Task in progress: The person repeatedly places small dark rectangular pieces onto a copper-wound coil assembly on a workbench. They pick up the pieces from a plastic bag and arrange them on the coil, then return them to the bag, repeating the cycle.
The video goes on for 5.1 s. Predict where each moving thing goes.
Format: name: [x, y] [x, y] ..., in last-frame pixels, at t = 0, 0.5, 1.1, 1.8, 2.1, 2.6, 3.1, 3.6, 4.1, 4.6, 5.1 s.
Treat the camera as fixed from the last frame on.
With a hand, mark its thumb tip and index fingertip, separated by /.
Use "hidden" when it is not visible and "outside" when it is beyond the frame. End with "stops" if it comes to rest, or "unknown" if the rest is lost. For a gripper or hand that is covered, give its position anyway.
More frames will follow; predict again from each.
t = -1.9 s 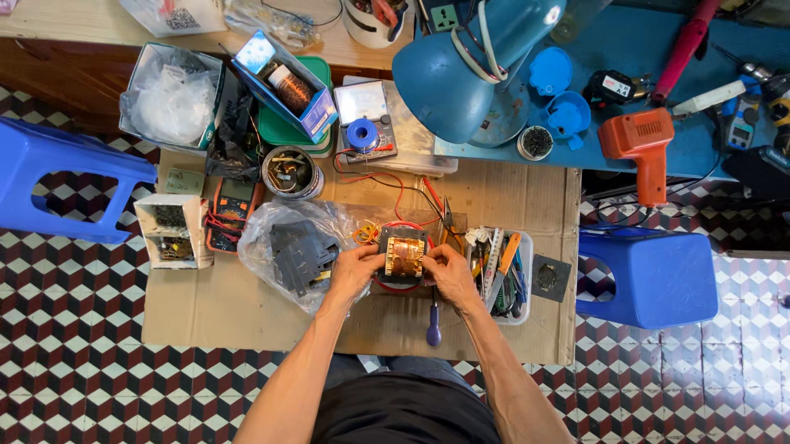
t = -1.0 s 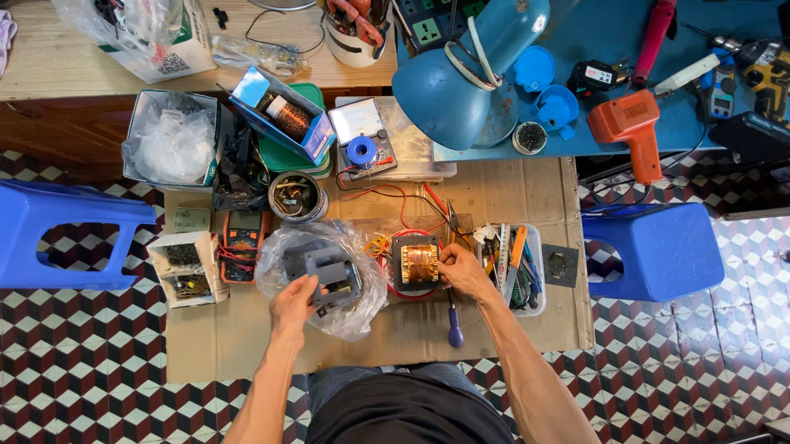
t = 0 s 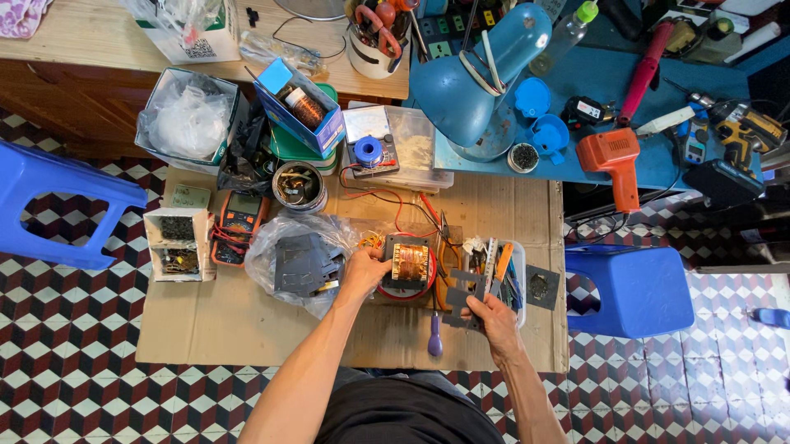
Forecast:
dark E-shaped steel plate: [465, 300] [439, 342] [342, 300] hidden hidden hidden hidden hidden hidden hidden hidden
dark E-shaped steel plate: hidden [389, 265] [308, 267] hidden hidden hidden hidden hidden hidden hidden hidden
dark E-shaped steel plate: hidden hidden hidden hidden hidden hidden hidden [451, 272] [439, 331] [302, 274] hidden
left hand: [401, 259]/[383, 254] [384, 263]/[385, 268] [289, 274]/[291, 271] [326, 306]/[317, 309] [293, 299]/[294, 310] [293, 304]/[279, 299] [390, 266]/[380, 258] [387, 267]/[377, 259] [318, 273]/[322, 272] [277, 289]/[279, 281] [330, 295]/[322, 279]
right hand: [471, 298]/[467, 304] [447, 339]/[442, 340] [347, 296]/[342, 297] [451, 292]/[444, 296] [442, 281]/[436, 286] [432, 264]/[426, 267] [421, 267]/[423, 263] [456, 267]/[453, 266] [447, 320]/[440, 321] [340, 297]/[343, 290] [436, 287]/[444, 299]

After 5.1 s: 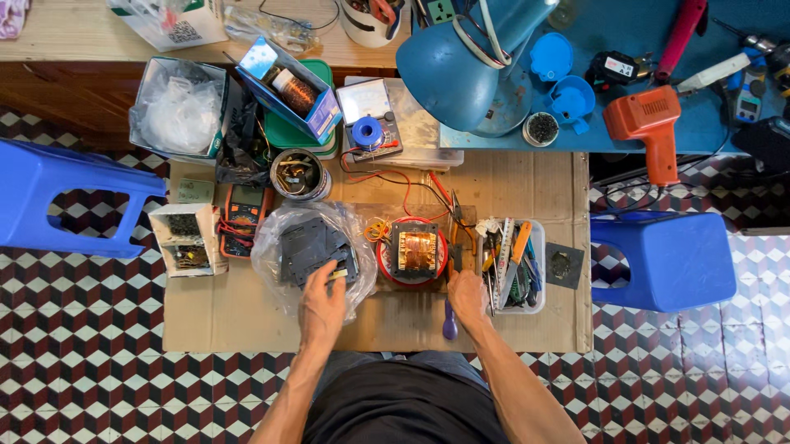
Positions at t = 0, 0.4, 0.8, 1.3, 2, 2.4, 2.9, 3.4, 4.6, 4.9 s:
narrow dark steel strip: [457, 259] [440, 308] [351, 297] hidden hidden hidden hidden hidden hidden hidden
dark E-shaped steel plate: hidden hidden hidden hidden hidden [468, 259] [463, 309] [324, 263] hidden hidden
dark E-shaped steel plate: hidden hidden hidden hidden hidden hidden [393, 243] [316, 250] hidden hidden
left hand: [340, 280]/[331, 264] [377, 283]/[376, 279] [347, 291]/[353, 293] [379, 253]/[370, 242] [406, 249]/[393, 239] [401, 250]/[398, 242] [378, 245]/[380, 244] [297, 259]/[298, 253] [403, 246]/[396, 236] [402, 243]/[394, 233]
right hand: [451, 266]/[460, 277] [441, 312]/[445, 321] [355, 297]/[359, 308] [452, 259]/[450, 269] [439, 247]/[447, 254] [476, 256]/[474, 258] [467, 303]/[468, 308] [338, 260]/[340, 267] [434, 247]/[440, 246] [439, 243]/[440, 247]

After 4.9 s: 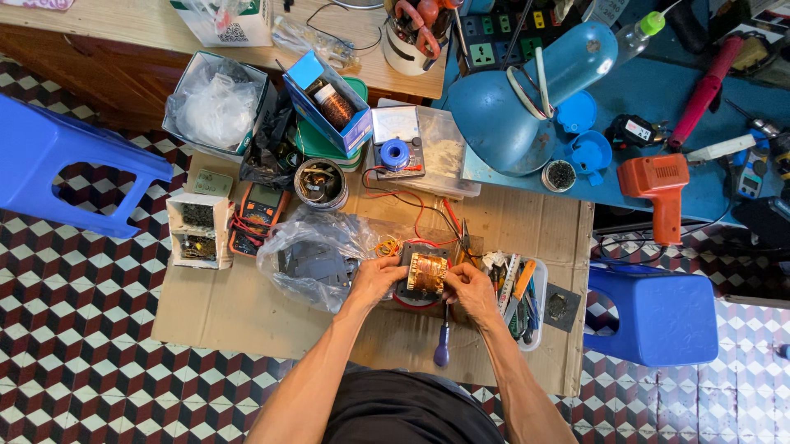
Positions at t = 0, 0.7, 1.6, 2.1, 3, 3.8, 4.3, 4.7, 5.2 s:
dark E-shaped steel plate: hidden [453, 274] [467, 324] [454, 343] [329, 270] hidden hidden hidden hidden
left hand: [409, 267]/[401, 255] [406, 268]/[399, 265] [414, 266]/[403, 260] [366, 258]/[371, 259] [311, 316]/[317, 307] [411, 270]/[403, 260] [422, 273]/[413, 266] [418, 274]/[409, 265] [400, 281]/[400, 272]
right hand: [445, 272]/[445, 276] [458, 275]/[459, 279] [484, 325]/[484, 326] [472, 341]/[471, 344] [347, 264]/[346, 268] [443, 276]/[444, 275] [456, 279]/[455, 273] [450, 279]/[450, 271] [437, 281]/[436, 276]

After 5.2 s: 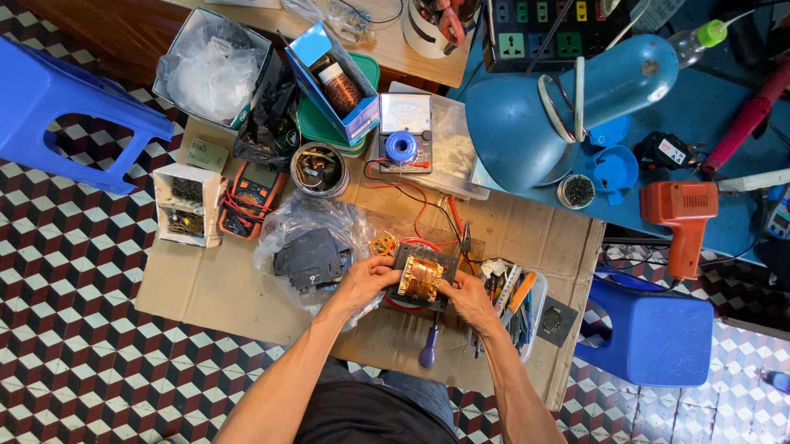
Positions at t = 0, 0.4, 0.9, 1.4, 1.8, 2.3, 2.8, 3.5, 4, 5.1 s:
copper-wound transformer coil: [421, 277] [422, 277] [430, 277] [438, 282] [438, 277] [438, 277] [428, 283] [426, 285] [431, 279] [436, 276]
dark E-shaped steel plate: hidden hidden [498, 304] [454, 369] [400, 336] [335, 252] hidden hidden hidden hidden
dark E-shaped steel plate: hidden hidden hidden [417, 271] [347, 277] hidden hidden hidden hidden hidden
dark E-shaped steel plate: hidden hidden hidden hidden hidden hidden hidden hidden [464, 287] [419, 344]
left hand: [398, 276]/[399, 266] [406, 273]/[400, 263] [411, 270]/[410, 264] [417, 270]/[410, 269] [331, 273]/[332, 273] [305, 263]/[309, 253] [410, 280]/[400, 268] [407, 277]/[404, 272] [413, 274]/[412, 265] [337, 269]/[342, 270]
right hand: [435, 280]/[435, 274] [440, 280]/[440, 275] [499, 304]/[493, 300] [461, 373]/[452, 368] [410, 344]/[407, 333] [370, 292]/[369, 289] [450, 293]/[450, 286] [445, 284]/[446, 283] [471, 285]/[464, 286] [436, 335]/[424, 345]

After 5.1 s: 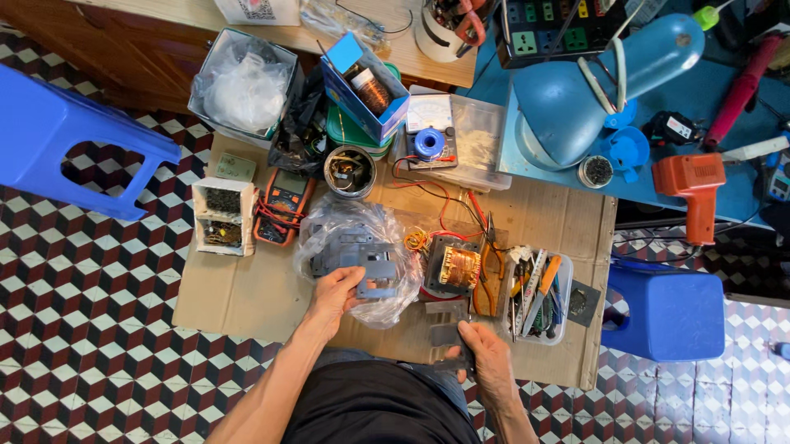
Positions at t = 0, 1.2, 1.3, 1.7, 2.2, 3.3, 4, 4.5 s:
dark E-shaped steel plate: hidden hidden hidden hidden [518, 294] [490, 270] [483, 291] [395, 311]
left hand: [360, 270]/[363, 272] [435, 269]/[422, 265] [433, 269]/[422, 266] [427, 271]/[422, 267] [427, 270]/[426, 266] [329, 261]/[332, 255] [360, 316]/[355, 300] [374, 340]/[376, 319]
right hand: [465, 324]/[453, 335] [474, 279]/[471, 276] [468, 277]/[467, 273] [461, 275]/[461, 271] [521, 296]/[517, 292] [477, 274]/[490, 277] [476, 291]/[481, 291] [387, 302]/[386, 299]

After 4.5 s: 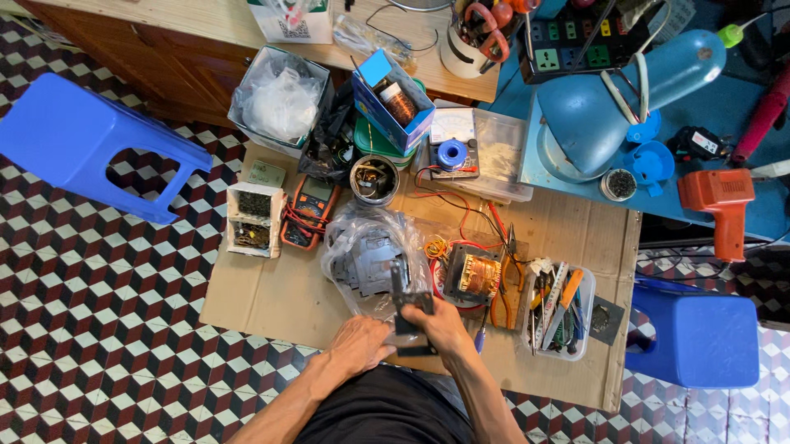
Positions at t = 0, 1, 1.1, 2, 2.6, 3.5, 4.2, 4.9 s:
copper-wound transformer coil: [478, 275] [478, 275] [478, 275] [464, 285] [466, 286] [476, 279] [476, 279] [462, 291]
dark E-shaped steel plate: [413, 321] [373, 264] [373, 264] hidden hidden hidden hidden hidden
dark E-shaped steel plate: hidden hidden hidden hidden [534, 300] [464, 348] [375, 268] [375, 268]
left hand: [392, 349]/[394, 329] [373, 293]/[371, 284] [400, 292]/[401, 284] [441, 283]/[435, 274] [443, 282]/[436, 274] [395, 274]/[399, 273] [400, 288]/[400, 280] [439, 289]/[427, 277]
right hand: [406, 312]/[405, 309] [406, 288]/[408, 276] [429, 316]/[431, 305] [468, 287]/[478, 289] [530, 298]/[525, 294] [477, 346]/[474, 327] [472, 316]/[465, 310] [469, 288]/[474, 288]

